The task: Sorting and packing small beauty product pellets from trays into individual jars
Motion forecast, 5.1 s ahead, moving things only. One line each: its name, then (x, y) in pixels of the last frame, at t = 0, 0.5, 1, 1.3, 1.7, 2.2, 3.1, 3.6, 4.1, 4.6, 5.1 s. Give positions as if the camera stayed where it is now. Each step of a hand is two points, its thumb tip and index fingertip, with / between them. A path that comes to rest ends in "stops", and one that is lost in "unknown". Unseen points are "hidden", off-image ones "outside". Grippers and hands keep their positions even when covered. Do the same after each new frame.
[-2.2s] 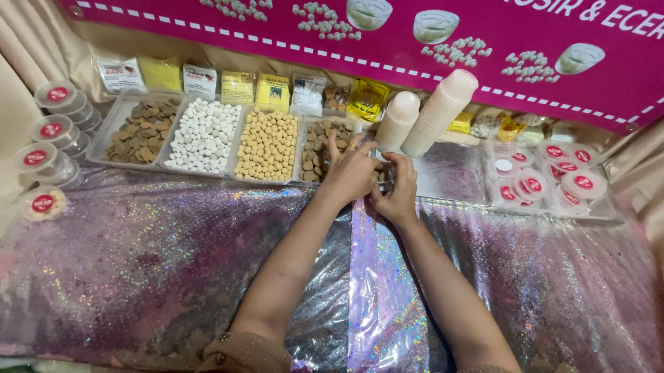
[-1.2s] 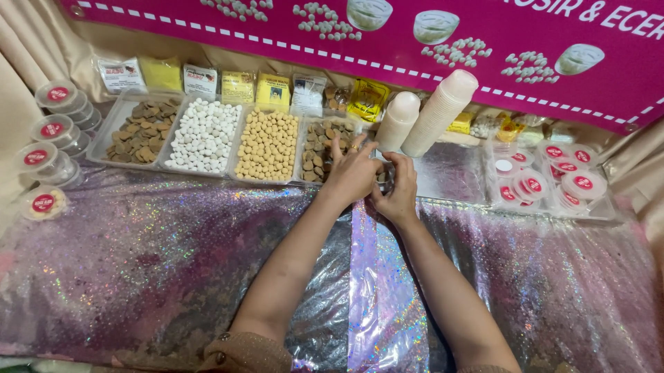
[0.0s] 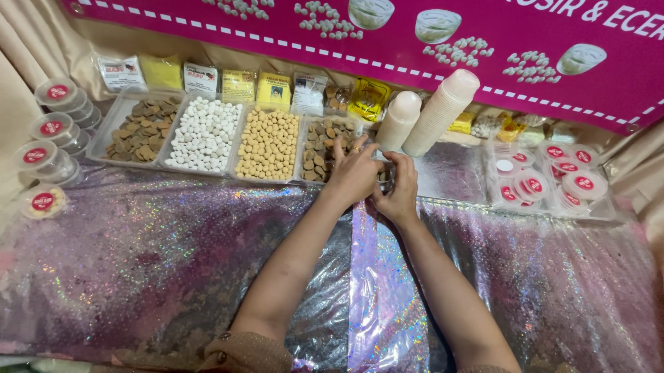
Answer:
handful of brown pellets: hidden hidden hidden hidden hidden (309, 143) (373, 164) (376, 167) (376, 167) (376, 167) (383, 169)
left hand: (373, 179)/(382, 174) (368, 172)/(374, 168) (340, 153)/(352, 148) (319, 149)/(326, 145) (312, 162)/(321, 157) (311, 161)/(323, 161) (375, 170)/(374, 160) (377, 172)/(374, 161) (371, 165)/(371, 163) (370, 169)/(378, 170) (377, 151)/(391, 149)

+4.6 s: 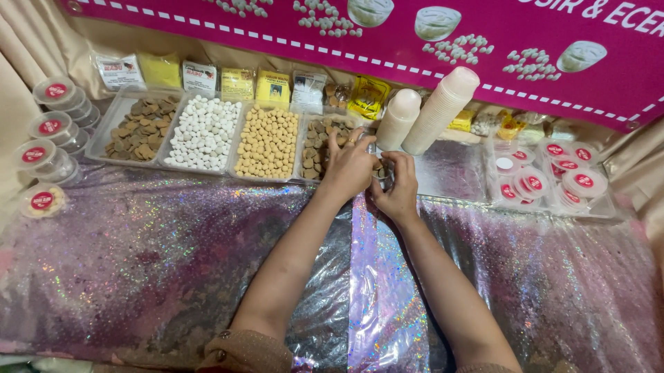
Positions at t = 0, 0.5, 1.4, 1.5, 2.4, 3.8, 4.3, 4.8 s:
small clear plastic jar: (381, 169) (385, 167) (386, 194) (383, 193) (370, 208) stops
clear lid with red label: hidden hidden hidden hidden hidden (555, 177) (548, 168) (542, 169)
handful of brown pellets: (377, 165) (383, 167) (386, 192) (383, 191) (370, 207) (372, 207) stops
left hand: (370, 167)/(378, 168) (377, 149)/(391, 147) (381, 213)/(385, 186) (379, 209)/(379, 180) (378, 221)/(376, 193) (381, 218)/(377, 202) (378, 217)/(380, 213) (378, 219)/(376, 204)
right hand: (373, 178)/(383, 155) (370, 178)/(386, 150) (380, 203)/(394, 175) (381, 207)/(395, 177) (462, 178)/(459, 167) (542, 163)/(545, 167) (529, 156)/(535, 160) (521, 159)/(527, 161)

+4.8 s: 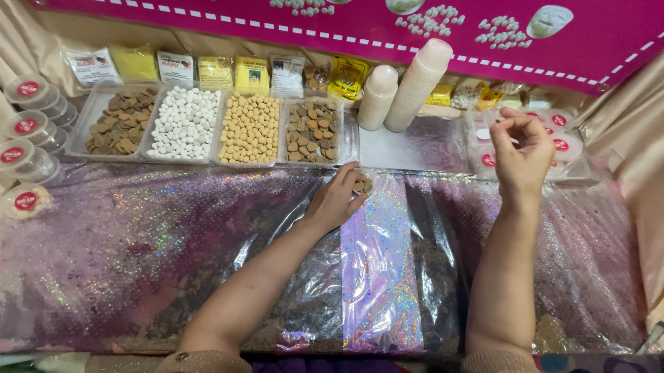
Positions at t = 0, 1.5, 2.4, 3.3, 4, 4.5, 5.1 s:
clear lid with red label: (516, 133) (364, 178) (369, 170) (364, 179) stops
left hand: (366, 196)/(362, 182) (360, 199)/(360, 165) (355, 189)/(356, 165) (357, 178)/(363, 178) (356, 167)/(360, 187) (356, 169)/(361, 187) (353, 169)/(360, 178)
right hand: (496, 125)/(501, 126) (369, 192)/(374, 187) (368, 181)/(378, 180) (363, 159)/(367, 177) (363, 165)/(358, 186) (363, 165)/(355, 182) (367, 162)/(362, 178)

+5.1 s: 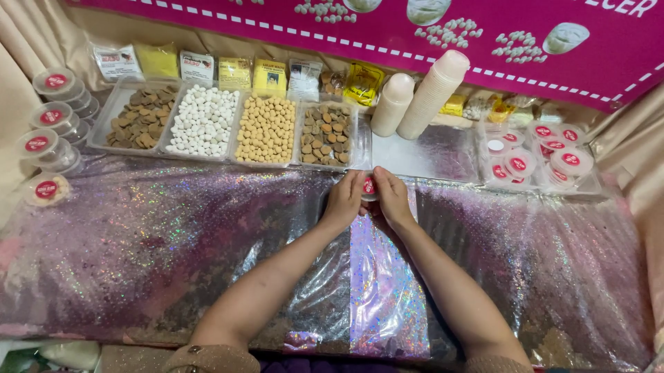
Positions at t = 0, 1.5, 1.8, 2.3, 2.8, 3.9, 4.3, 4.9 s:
small clear plastic jar: (369, 190) (379, 181) (375, 177) (320, 132) (11, 124) (46, 111) (43, 112) (38, 114)
clear lid with red label: (369, 186) (380, 177) (375, 173) (319, 128) (7, 118) (41, 106) (39, 107) (35, 109)
left hand: (363, 173)/(369, 182) (377, 181)/(374, 183) (362, 175)/(368, 176) (308, 136)/(308, 126) outside (18, 108)/(19, 111) outside (368, 191)/(373, 182)
right hand: (377, 167)/(370, 183) (397, 161)/(373, 185) (379, 167)/(369, 178) (403, 167)/(377, 176) (389, 166)/(373, 176) (370, 173)/(364, 183) (370, 173)/(368, 187) (389, 164)/(382, 173)

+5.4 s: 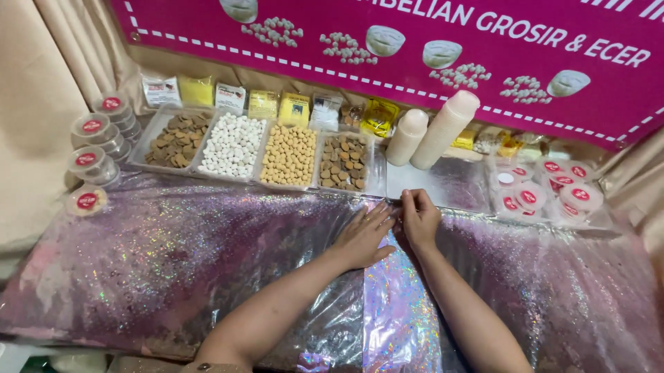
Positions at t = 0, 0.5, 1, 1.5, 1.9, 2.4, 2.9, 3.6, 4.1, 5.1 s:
small clear plastic jar: hidden hidden hidden hidden hidden (464, 103) (463, 103) (493, 92) (424, 165) (388, 187)
left hand: (396, 251)/(395, 220) (393, 250)/(390, 221) (382, 231)/(380, 212) (383, 237)/(377, 214) (388, 243)/(380, 210) (396, 249)/(379, 209) (396, 248)/(380, 210) (395, 246)/(381, 209) (395, 247)/(380, 210) (344, 182)/(349, 169)
right hand: (405, 193)/(401, 199) (381, 202)/(385, 206) (382, 203)/(386, 206) (382, 203)/(383, 207) (400, 185)/(398, 194) (455, 113)/(487, 96) (451, 100)/(483, 78) (497, 90)/(499, 63) (411, 160)/(440, 159) (378, 192)/(394, 194)

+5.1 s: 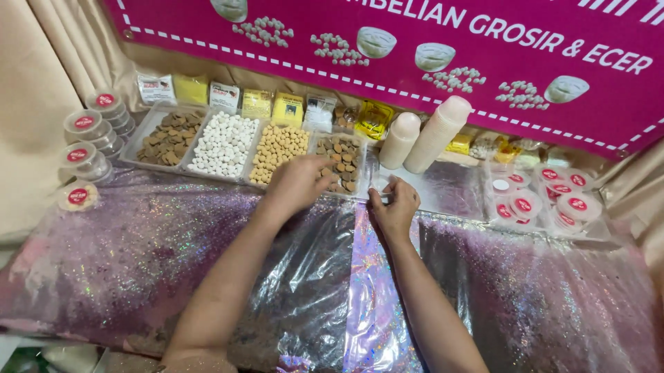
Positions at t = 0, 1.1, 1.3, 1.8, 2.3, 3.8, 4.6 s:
handful of brown pellets: hidden (330, 176) (332, 175) (363, 172) (374, 187) hidden hidden
left hand: (335, 181)/(340, 168) (320, 179)/(320, 178) (325, 182)/(325, 179) (363, 176)/(360, 167) (373, 189)/(369, 182) stops
right hand: (372, 192)/(388, 194) (373, 190)/(386, 193) (373, 191)/(386, 193) (370, 198)/(392, 175) (371, 199)/(386, 175) stops

